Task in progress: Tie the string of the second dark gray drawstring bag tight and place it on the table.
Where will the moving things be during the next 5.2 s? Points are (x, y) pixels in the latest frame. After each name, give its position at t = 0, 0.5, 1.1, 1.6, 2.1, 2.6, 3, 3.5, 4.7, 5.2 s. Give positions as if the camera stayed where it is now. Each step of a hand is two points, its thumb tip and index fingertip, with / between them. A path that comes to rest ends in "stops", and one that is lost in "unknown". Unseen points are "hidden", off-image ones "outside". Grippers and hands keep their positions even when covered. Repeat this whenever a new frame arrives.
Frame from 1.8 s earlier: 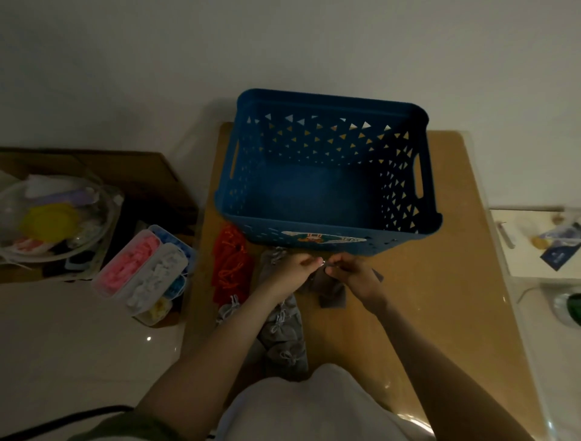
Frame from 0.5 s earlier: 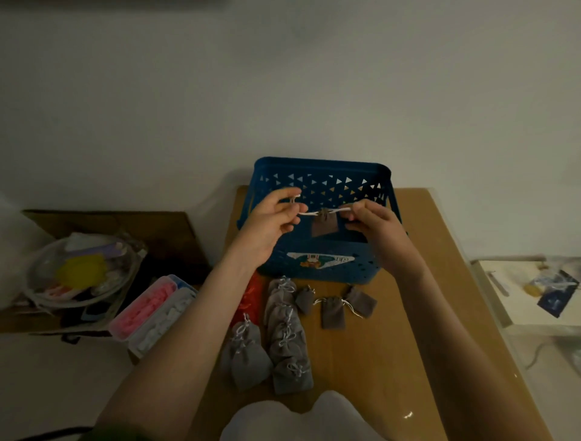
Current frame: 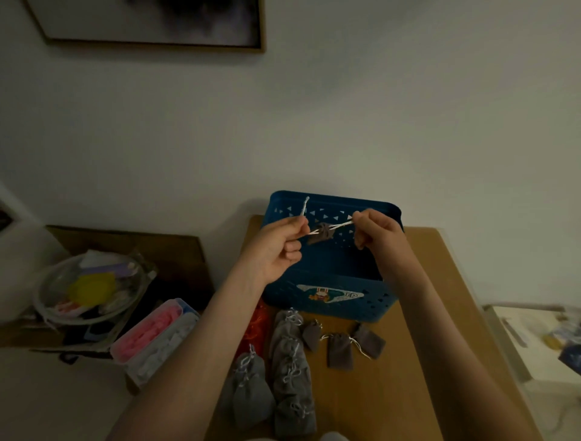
small dark gray drawstring bag: (321, 235) (338, 267) (340, 261) (338, 268) (333, 266) (335, 270) (338, 269) (333, 269) (330, 241) (315, 268)
left hand: (304, 221)/(307, 224) (326, 234)/(334, 244) (323, 224)/(330, 244) (331, 229)/(334, 244) (320, 220)/(332, 228) (323, 231)/(331, 240) (318, 235)/(316, 232) (330, 239)/(333, 234) (302, 232)/(310, 252) (330, 232)/(333, 238)
right hand: (353, 215)/(360, 236) (318, 228)/(323, 238) (329, 230)/(323, 231) (325, 238)/(325, 234) (323, 240)/(323, 234) (329, 246)/(323, 250) (328, 244)/(326, 252) (333, 229)/(323, 242) (354, 244)/(359, 239) (331, 247)/(328, 255)

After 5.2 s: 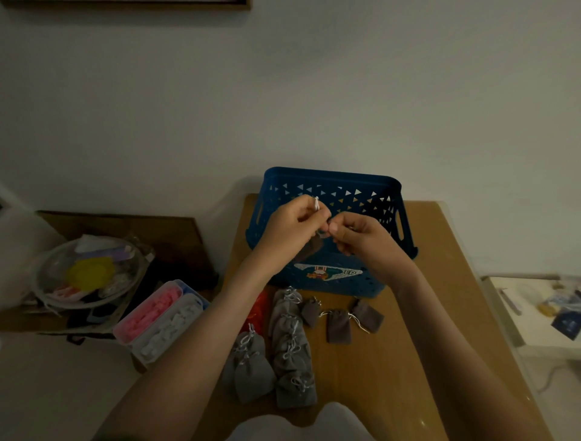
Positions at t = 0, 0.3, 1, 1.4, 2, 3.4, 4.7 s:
small dark gray drawstring bag: (310, 247) (315, 232) (326, 248) (331, 242) (337, 239) (328, 239) (333, 237)
right hand: (328, 225)/(324, 233) (324, 227)/(321, 234) (328, 211)/(333, 212) (334, 208)/(333, 210) (330, 205)/(326, 207) (338, 215)/(328, 219) (331, 209)/(328, 210)

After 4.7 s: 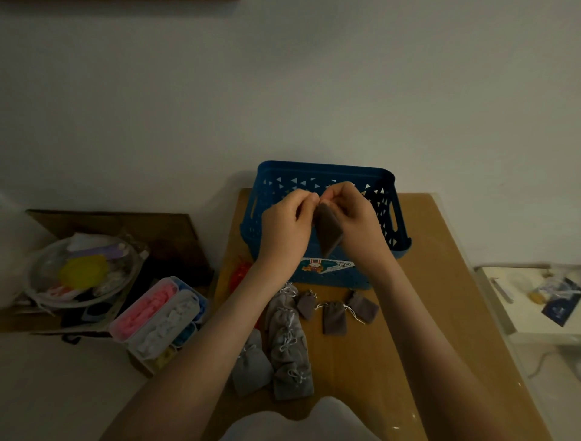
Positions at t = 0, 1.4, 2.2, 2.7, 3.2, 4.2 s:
small dark gray drawstring bag: (327, 228) (316, 236) (331, 233) (318, 238) (325, 243) (322, 238)
left hand: (313, 194)/(319, 205) (315, 195)/(314, 195) (321, 200)/(326, 197) (319, 203)/(318, 202) (317, 212)/(317, 212) (317, 205)/(312, 203)
right hand: (324, 201)/(322, 202) (320, 205)/(315, 216) (324, 216)/(322, 222) (325, 214)/(320, 220) (322, 211)/(321, 218) (324, 212)/(313, 217)

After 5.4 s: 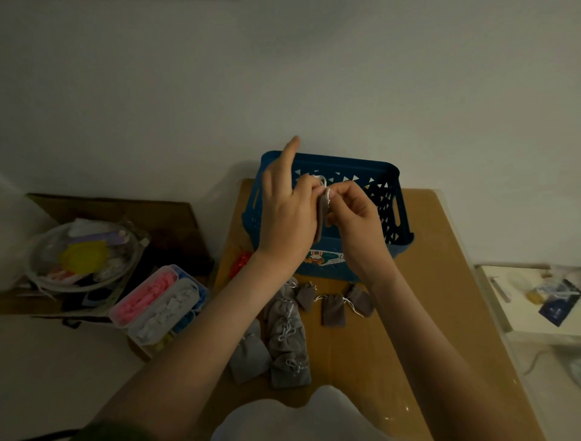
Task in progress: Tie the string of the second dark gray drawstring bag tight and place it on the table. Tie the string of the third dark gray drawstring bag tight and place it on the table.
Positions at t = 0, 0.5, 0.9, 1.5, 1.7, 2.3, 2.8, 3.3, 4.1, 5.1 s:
small dark gray drawstring bag: (321, 216) (324, 220) (327, 222) (323, 267) (313, 298) (319, 301) (315, 303) (311, 306) stops
small dark gray drawstring bag: (333, 310) (333, 310) (333, 310) (333, 310) (333, 310) (336, 302) (340, 300) (336, 277) (329, 252) (343, 233)
left hand: (321, 184)/(314, 192) (319, 185)/(310, 190) (303, 194)/(303, 201) (319, 260)/(314, 252) (314, 291)/(311, 285) (314, 296)/(308, 286) (332, 277)/(322, 290) (334, 249)/(341, 257) (286, 212)/(297, 219) (341, 224)/(342, 231)
right hand: (327, 193)/(320, 198) (330, 193)/(322, 200) (338, 198)/(332, 205) (335, 249)/(330, 255) (337, 284)/(335, 287) (340, 309)/(338, 298) (345, 306)/(346, 303) (337, 266)/(336, 265) (352, 217)/(358, 238) (328, 200)/(320, 200)

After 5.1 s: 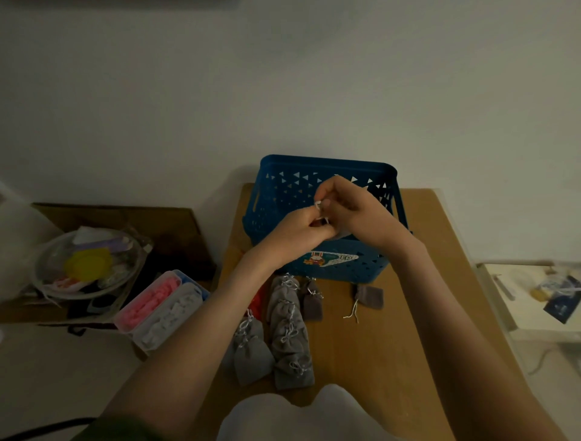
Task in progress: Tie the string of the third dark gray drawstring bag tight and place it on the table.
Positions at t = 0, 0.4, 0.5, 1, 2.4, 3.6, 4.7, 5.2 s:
small dark gray drawstring bag: (339, 232) (336, 237) (332, 233) (327, 231) (333, 236) (338, 250) (310, 251) (316, 254)
left hand: (339, 224)/(340, 231) (316, 202)/(316, 226) (311, 199)/(313, 221) (312, 198)/(320, 205) (314, 208)/(312, 207) (319, 212)/(313, 216) (323, 211)/(321, 214) (324, 217)/(328, 204)
right hand: (325, 200)/(318, 201) (324, 200)/(321, 198) (320, 207)/(318, 207) (320, 195)/(323, 193) (320, 208)/(321, 200) (329, 210)/(326, 212) (325, 223)/(318, 227) (321, 224)/(318, 232)

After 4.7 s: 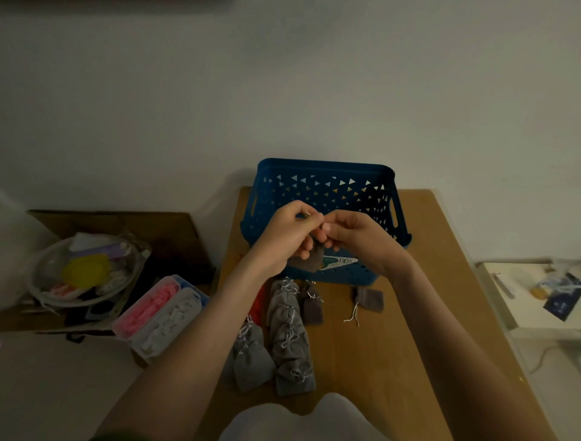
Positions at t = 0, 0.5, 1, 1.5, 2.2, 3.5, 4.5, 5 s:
small dark gray drawstring bag: (309, 257) (315, 260) (313, 240) (308, 245) (319, 244) (301, 254) stops
left hand: (321, 216)/(320, 218) (322, 222)/(326, 208) (307, 217)/(309, 218) (305, 222)/(299, 233) (302, 214)/(313, 217) (307, 215)/(312, 216) (300, 217)/(300, 219) (306, 226)/(310, 235)
right hand: (323, 228)/(316, 232) (319, 229)/(316, 236) (316, 213)/(312, 221) (309, 212)/(304, 221) (333, 210)/(332, 232) (329, 228)/(310, 214) (309, 225)/(307, 231) (309, 225)/(298, 222)

